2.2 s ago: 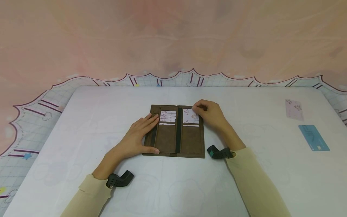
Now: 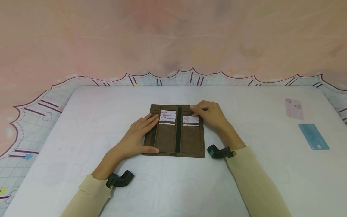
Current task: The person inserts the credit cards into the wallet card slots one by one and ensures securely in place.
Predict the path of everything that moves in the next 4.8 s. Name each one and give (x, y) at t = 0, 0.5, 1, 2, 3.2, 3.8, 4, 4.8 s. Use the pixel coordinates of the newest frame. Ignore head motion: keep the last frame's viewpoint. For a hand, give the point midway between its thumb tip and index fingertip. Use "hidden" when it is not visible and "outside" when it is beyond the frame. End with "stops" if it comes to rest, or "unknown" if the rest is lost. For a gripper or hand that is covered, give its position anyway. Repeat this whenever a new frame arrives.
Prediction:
right hand: (188, 112) (188, 113) (188, 113) (188, 112) (190, 113) (199, 102) (216, 96) (294, 95)

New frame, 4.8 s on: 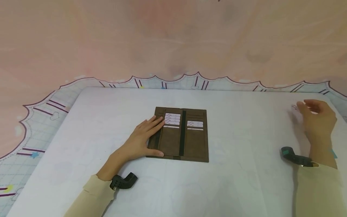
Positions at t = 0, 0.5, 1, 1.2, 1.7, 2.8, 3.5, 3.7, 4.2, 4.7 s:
pale pink patterned card: (298, 113) (298, 113) (301, 113) (301, 112) (298, 111) (295, 110) (298, 112) (300, 111) (302, 110) (293, 107)
right hand: (300, 101) (312, 112) (307, 112) (304, 111) (298, 110) (297, 109) (300, 108) (302, 107) (307, 105) (295, 98)

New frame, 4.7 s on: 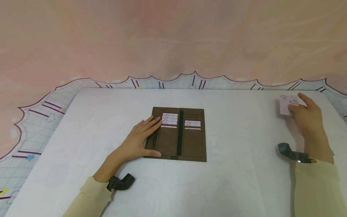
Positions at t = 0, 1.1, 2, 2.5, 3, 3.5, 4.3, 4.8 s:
pale pink patterned card: (289, 105) (275, 102) (237, 98) (221, 98) (208, 101) (200, 103) (197, 108) (195, 109)
right hand: (292, 96) (276, 93) (239, 90) (223, 90) (211, 95) (204, 98) (199, 101) (197, 101)

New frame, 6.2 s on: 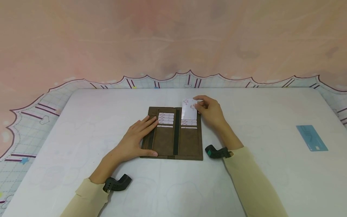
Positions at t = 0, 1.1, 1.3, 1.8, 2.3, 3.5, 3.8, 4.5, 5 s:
pale pink patterned card: (189, 110) (189, 112) (189, 112) (189, 113) (189, 114) (188, 115) (188, 116) stops
right hand: (191, 102) (189, 106) (189, 106) (189, 107) (189, 108) (190, 113) (190, 114) (190, 117) (190, 118)

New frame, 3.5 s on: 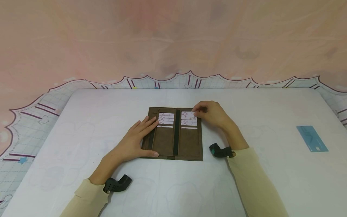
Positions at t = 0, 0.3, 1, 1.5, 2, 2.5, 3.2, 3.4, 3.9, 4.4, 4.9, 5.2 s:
right hand: (191, 113) (191, 114) (190, 118) (190, 119) (192, 120) (192, 120) (197, 105) (210, 103) (259, 100) (301, 115) (311, 124) (307, 127)

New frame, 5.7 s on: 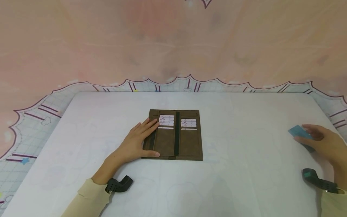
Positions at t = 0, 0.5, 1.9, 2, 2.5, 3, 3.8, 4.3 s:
blue credit card: (303, 138) (301, 137) (297, 134) (296, 131) (280, 124) (264, 117) (239, 108) (222, 103)
right hand: (297, 130) (294, 130) (299, 122) (298, 121) (287, 115) (271, 110) (249, 102) (231, 98)

